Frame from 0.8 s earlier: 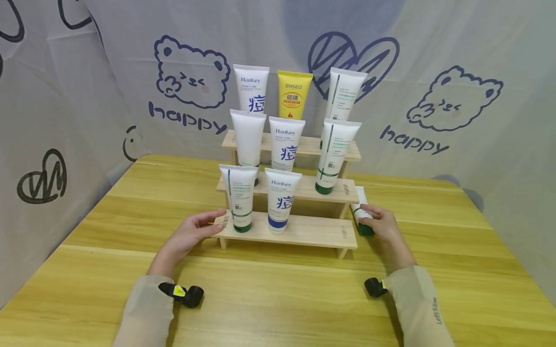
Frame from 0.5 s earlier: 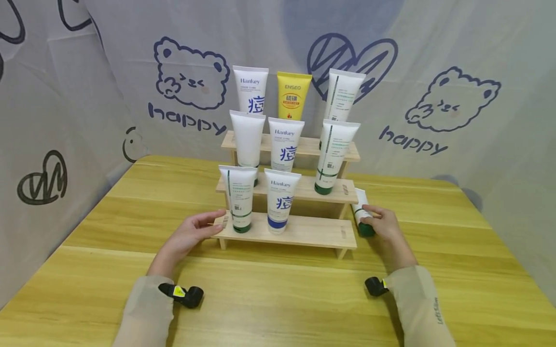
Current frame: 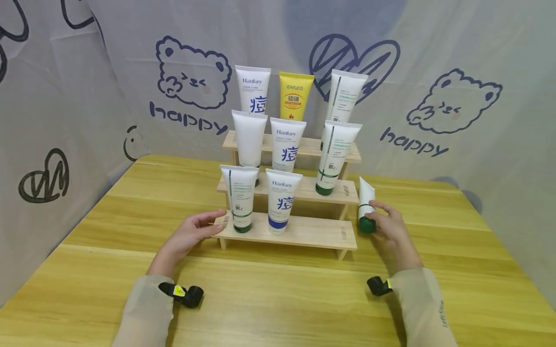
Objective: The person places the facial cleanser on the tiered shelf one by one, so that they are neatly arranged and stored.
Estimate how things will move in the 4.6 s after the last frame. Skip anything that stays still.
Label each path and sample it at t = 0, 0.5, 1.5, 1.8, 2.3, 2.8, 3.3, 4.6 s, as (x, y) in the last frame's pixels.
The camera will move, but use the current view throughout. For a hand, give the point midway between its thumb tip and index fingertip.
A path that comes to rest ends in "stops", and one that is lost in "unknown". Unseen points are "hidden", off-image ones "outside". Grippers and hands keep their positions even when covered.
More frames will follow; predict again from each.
white facial cleanser tube with green cap: (367, 205) (381, 194) (386, 176) (382, 175) (368, 176) (343, 186) (333, 194) (329, 203)
right hand: (361, 206) (370, 193) (378, 174) (374, 175) (361, 177) (334, 192) (324, 200) (320, 214)

